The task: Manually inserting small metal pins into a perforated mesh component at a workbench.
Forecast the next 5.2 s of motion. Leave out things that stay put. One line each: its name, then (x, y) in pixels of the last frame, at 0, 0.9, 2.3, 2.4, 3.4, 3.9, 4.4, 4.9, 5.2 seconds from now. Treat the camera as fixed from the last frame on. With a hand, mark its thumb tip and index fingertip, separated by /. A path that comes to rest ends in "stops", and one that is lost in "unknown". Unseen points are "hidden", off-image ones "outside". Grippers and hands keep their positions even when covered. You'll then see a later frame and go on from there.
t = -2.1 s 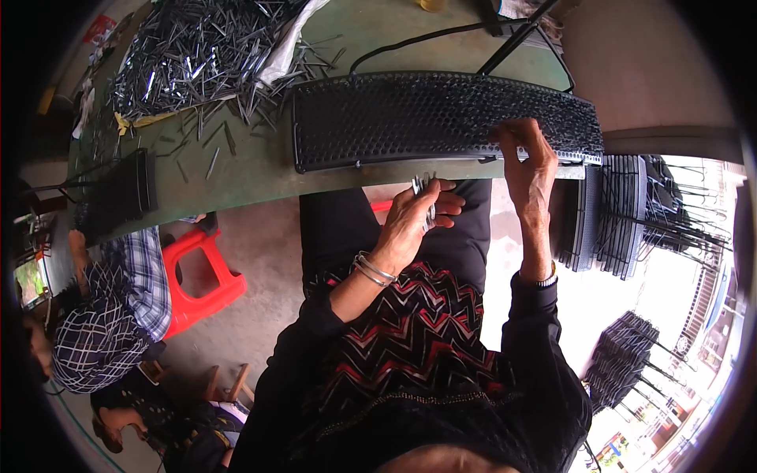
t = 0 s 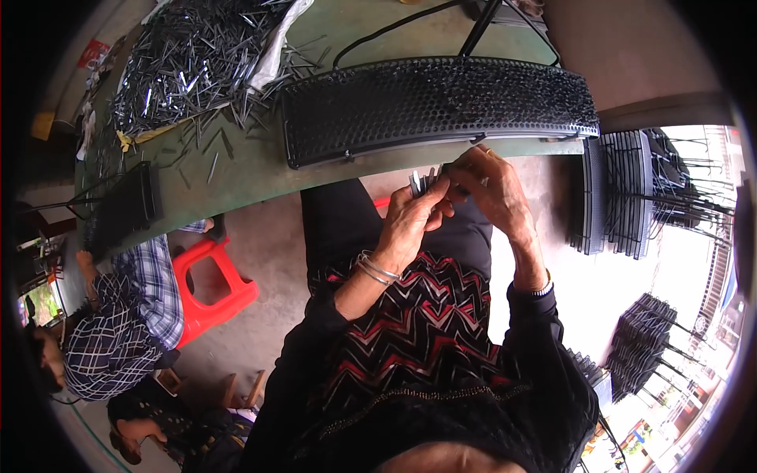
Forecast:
right hand: (457, 172)/(456, 168) (466, 135)/(470, 128) (483, 114)/(481, 112) (482, 112)/(481, 111) (461, 118)/(461, 112) (466, 115)/(466, 113) (494, 125)/(494, 123) (473, 120)/(472, 114) (466, 126)/(465, 121)

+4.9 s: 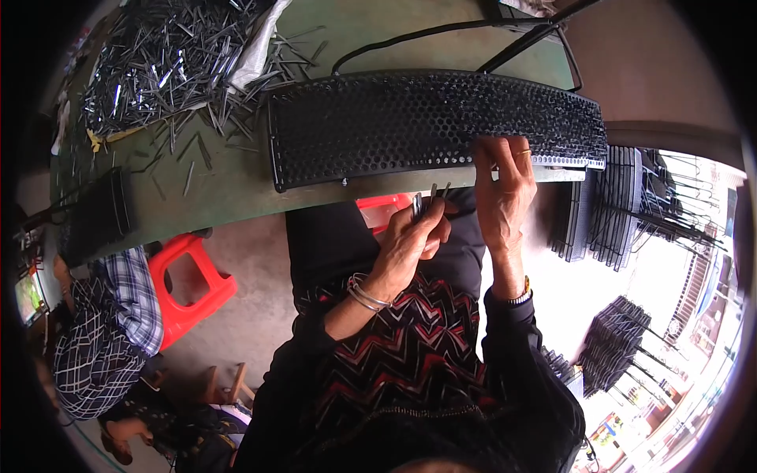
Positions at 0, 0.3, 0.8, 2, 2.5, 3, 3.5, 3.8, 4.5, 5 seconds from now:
bunch of small metal pins: (423, 202) (424, 204) (422, 204) (429, 209) (411, 189) (422, 200) (411, 187) stops
left hand: (441, 201)/(451, 214) (441, 200)/(444, 222) (441, 206)/(451, 216) (446, 207)/(455, 221) (426, 186)/(439, 200) (444, 195)/(450, 210) (426, 176)/(443, 182) (426, 181)/(443, 192) (425, 183)/(444, 189) (428, 187)/(443, 196)
right hand: (485, 149)/(484, 144) (474, 153)/(474, 148) (482, 156)/(481, 150) (469, 199)/(468, 198) (497, 146)/(495, 140) (465, 174)/(467, 161) (493, 134)/(496, 129) (477, 137)/(478, 131) (495, 129)/(497, 126) (480, 120)/(480, 117)

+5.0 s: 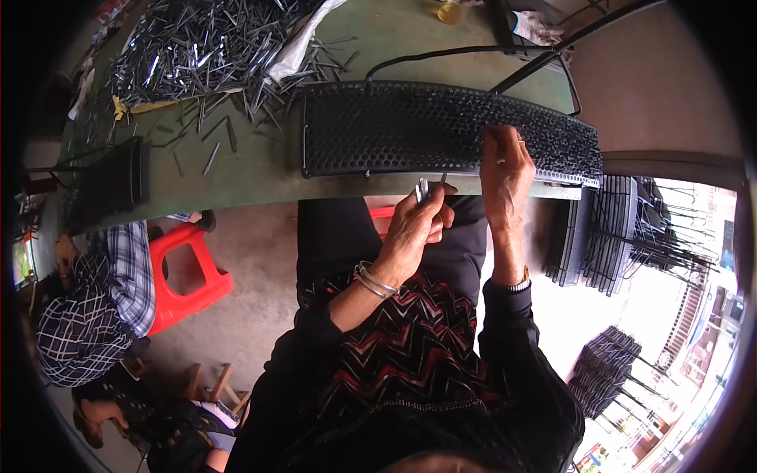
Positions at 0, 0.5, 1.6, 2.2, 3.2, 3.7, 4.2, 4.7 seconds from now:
bunch of small metal pins: (423, 190) (425, 193) (424, 178) (424, 187) (420, 179) (422, 183) (416, 174) (427, 179)
left hand: (441, 188)/(453, 198) (446, 193)/(458, 200) (438, 177)/(452, 188) (440, 182)/(455, 195) (436, 175)/(453, 184) (438, 181)/(452, 191) (425, 168)/(448, 180) (440, 177)/(457, 191)
right hand: (490, 133)/(490, 130) (481, 128)/(483, 125) (493, 128)/(493, 128) (449, 180)/(448, 171) (476, 116)/(477, 113) (455, 171)/(450, 163) (487, 111)/(488, 108) (464, 143)/(464, 134)

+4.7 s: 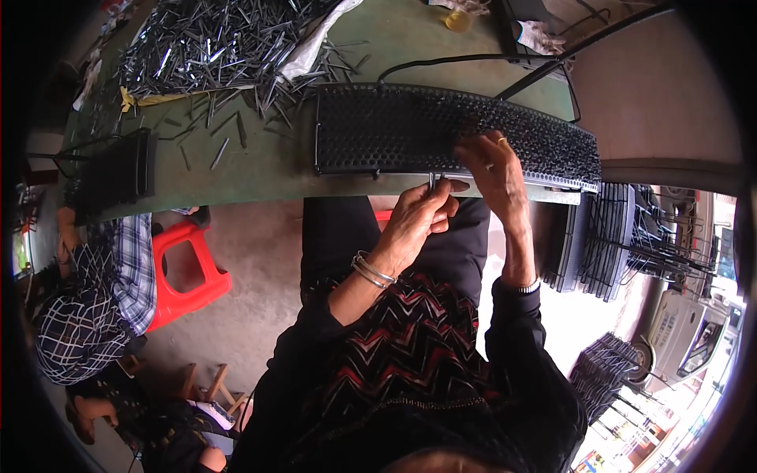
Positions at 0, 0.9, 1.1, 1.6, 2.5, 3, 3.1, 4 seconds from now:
single metal pin: hidden hidden hidden hidden hidden (452, 158) (468, 123) hidden
left hand: (447, 179)/(463, 193) (440, 172)/(459, 194) (445, 175)/(465, 192) (440, 173)/(460, 184) (445, 181)/(463, 200) (447, 186)/(460, 184) (444, 187)/(456, 186) (413, 191)/(427, 194)
right hand: (470, 147)/(470, 139) (471, 118)/(473, 114) (464, 140)/(464, 132) (489, 115)/(489, 110) (465, 113)/(470, 110) (456, 153)/(451, 153) (488, 118)/(486, 118) (461, 110)/(468, 108)

